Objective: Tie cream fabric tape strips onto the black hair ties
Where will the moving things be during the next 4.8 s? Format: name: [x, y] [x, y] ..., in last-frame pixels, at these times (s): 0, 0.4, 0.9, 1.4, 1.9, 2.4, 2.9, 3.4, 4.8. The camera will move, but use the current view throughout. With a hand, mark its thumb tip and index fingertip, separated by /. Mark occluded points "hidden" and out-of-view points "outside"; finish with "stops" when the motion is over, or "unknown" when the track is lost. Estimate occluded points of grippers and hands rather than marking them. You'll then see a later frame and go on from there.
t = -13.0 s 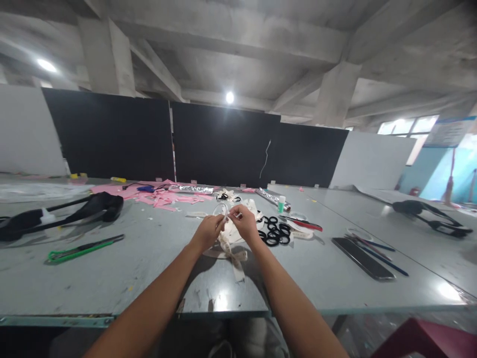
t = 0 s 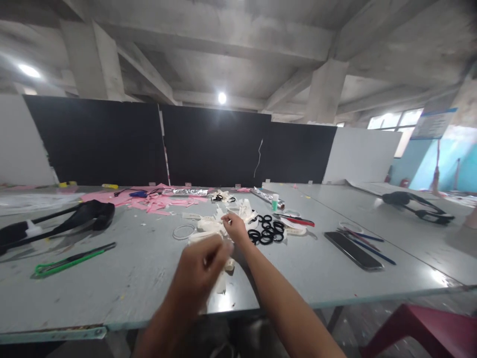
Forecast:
cream fabric tape bow: [228, 266] [224, 268] [223, 234] stops
short cream tape strip: [224, 218] [225, 216] [231, 211] [223, 212] [222, 216] [223, 219] [222, 220] [229, 214] [220, 221]
left hand: [222, 240]/[218, 250] [221, 261]/[211, 258] [227, 226]/[220, 227] [222, 221]/[218, 222] [219, 220]/[219, 222] [220, 222]/[221, 223] [222, 222]/[222, 226] [218, 218]/[221, 222] [218, 219]/[217, 225]
right hand: [226, 223]/[221, 220] [227, 222]/[224, 218] [233, 212]/[231, 211] [227, 213]/[223, 212] [226, 218]/[227, 211] [226, 220]/[226, 213] [225, 221]/[223, 214] [230, 216]/[230, 210] [221, 220]/[224, 227]

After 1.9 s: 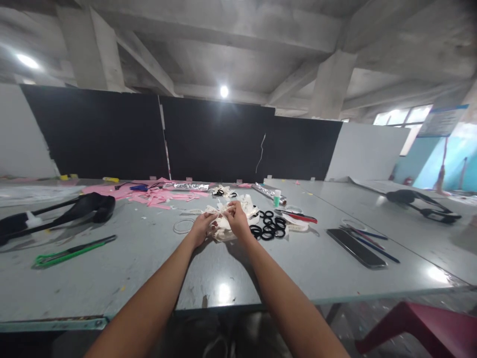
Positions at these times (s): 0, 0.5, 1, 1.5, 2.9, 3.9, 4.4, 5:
right hand: [227, 213]/[228, 206] [227, 215]/[227, 208] [226, 215]/[224, 209] [231, 210]/[231, 205] [222, 215]/[225, 222] stops

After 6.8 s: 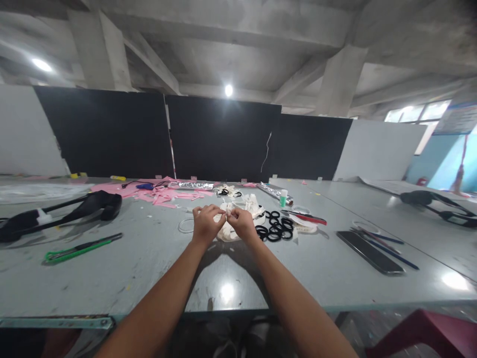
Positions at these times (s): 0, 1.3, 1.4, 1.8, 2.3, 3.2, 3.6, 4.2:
short cream tape strip: [227, 213] [230, 208] [230, 208] [230, 208] [216, 209] [221, 212] [219, 212] [225, 210]
left hand: [225, 215]/[226, 215] [212, 205]/[213, 204] [212, 205]/[214, 206] [217, 208]/[214, 206] [219, 210]/[216, 213] [220, 211]/[222, 207] [221, 212]/[223, 211] [225, 211]/[225, 211]
right hand: [228, 215]/[232, 221] [231, 208]/[231, 213] [232, 207]/[232, 212] [232, 208]/[232, 213] [239, 209]/[236, 206] [237, 211]/[238, 214] [230, 214]/[232, 218] [230, 216]/[232, 219]

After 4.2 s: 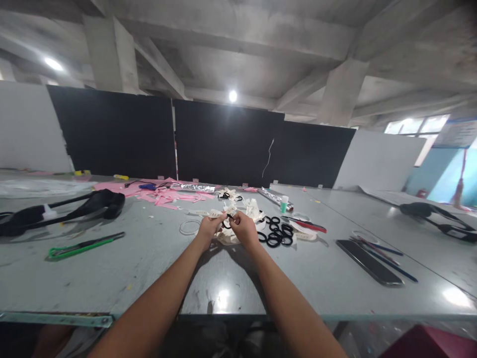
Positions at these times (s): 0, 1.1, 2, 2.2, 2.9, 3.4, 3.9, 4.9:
cream fabric tape bow: [226, 234] [226, 234] [232, 234] [232, 235] [232, 234] [229, 229] [229, 225] [227, 193]
black hair tie: [227, 222] [229, 227] [230, 227] [229, 226] [226, 229] [221, 224] [224, 225] [227, 198]
left hand: [227, 215]/[227, 214] [228, 216]/[229, 215] [225, 216]/[230, 228] [226, 216]/[230, 220] [230, 222]/[237, 220] [227, 213]/[226, 212] [230, 214]/[227, 216] [221, 211]/[223, 211]
right hand: [231, 220]/[234, 223] [228, 220]/[228, 220] [231, 220]/[229, 218] [232, 220]/[229, 219] [231, 223]/[225, 218] [226, 217]/[225, 216] [228, 216]/[230, 221] [229, 193]/[232, 195]

